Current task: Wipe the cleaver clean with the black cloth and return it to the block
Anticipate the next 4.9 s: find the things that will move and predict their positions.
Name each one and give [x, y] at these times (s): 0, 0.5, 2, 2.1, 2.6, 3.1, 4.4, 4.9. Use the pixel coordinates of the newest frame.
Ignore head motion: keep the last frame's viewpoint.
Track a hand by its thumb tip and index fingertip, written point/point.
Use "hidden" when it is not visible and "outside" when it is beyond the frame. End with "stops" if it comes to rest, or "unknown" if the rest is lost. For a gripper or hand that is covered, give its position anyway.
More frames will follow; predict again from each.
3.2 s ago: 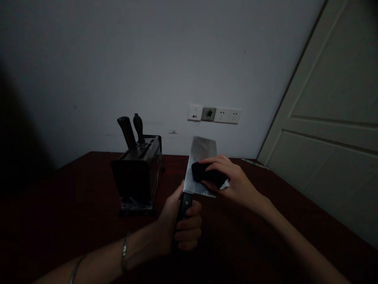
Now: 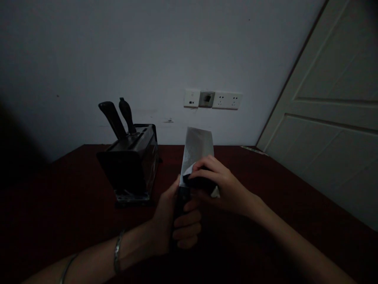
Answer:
steel cleaver with black handle: [192, 172] [192, 166] [191, 167] [192, 169] [197, 166] [196, 167] [196, 171] [194, 169]
black cloth: [201, 183] [196, 188] [197, 186] [198, 187] [229, 158] [233, 152] [225, 161] [222, 165]
left hand: [184, 180]/[187, 209] [183, 176]/[185, 204] [184, 174]/[183, 202] [186, 175]/[184, 203] [184, 168]/[189, 197] [206, 196]/[198, 205] [211, 202]/[200, 208] [205, 196]/[200, 203]
right hand: [196, 193]/[189, 183] [191, 194]/[183, 182] [192, 192]/[183, 182] [192, 193]/[183, 183] [217, 162]/[212, 160] [224, 148]/[221, 145] [210, 165]/[209, 159] [212, 172]/[207, 167]

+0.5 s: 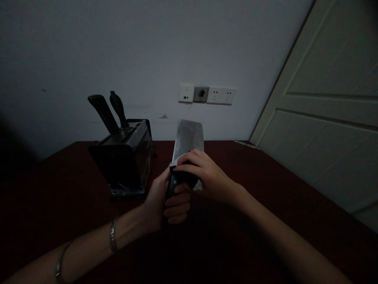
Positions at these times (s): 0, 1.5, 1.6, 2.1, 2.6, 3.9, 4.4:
black cloth: [188, 178] [188, 176] [189, 176] [217, 148] [222, 143] [214, 151] [211, 155]
left hand: [176, 167]/[177, 192] [177, 165]/[175, 190] [178, 166]/[176, 191] [176, 160]/[180, 186] [197, 184]/[189, 193] [202, 191]/[192, 197] [197, 185]/[192, 192]
right hand: [183, 183]/[175, 173] [184, 182]/[175, 173] [183, 183]/[175, 174] [207, 152]/[202, 150] [213, 139]/[211, 137] [200, 155]/[199, 150] [202, 162]/[197, 157]

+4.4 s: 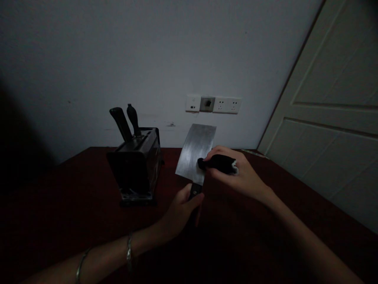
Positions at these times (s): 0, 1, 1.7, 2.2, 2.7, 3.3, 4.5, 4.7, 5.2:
steel cleaver with black handle: [194, 169] [192, 165] [194, 165] [194, 168] [193, 168] [191, 168] [197, 177] [198, 180] [206, 188]
black cloth: [220, 164] [204, 187] [213, 186] [214, 188] [214, 187] [214, 185] [220, 239] [229, 247] [229, 247]
left hand: [205, 193]/[200, 200] [205, 194]/[202, 197] [205, 196]/[202, 199] [206, 198]/[203, 203] [205, 195]/[202, 200] [202, 191]/[200, 199] [210, 199]/[207, 210] [212, 200]/[212, 212] [220, 199]/[226, 211]
right hand: [210, 170]/[206, 165] [207, 188]/[199, 188] [211, 190]/[204, 192] [213, 192]/[206, 194] [215, 190]/[210, 193] [219, 189]/[211, 187] [218, 264]/[208, 216] [226, 239]/[220, 200] [224, 250]/[213, 225]

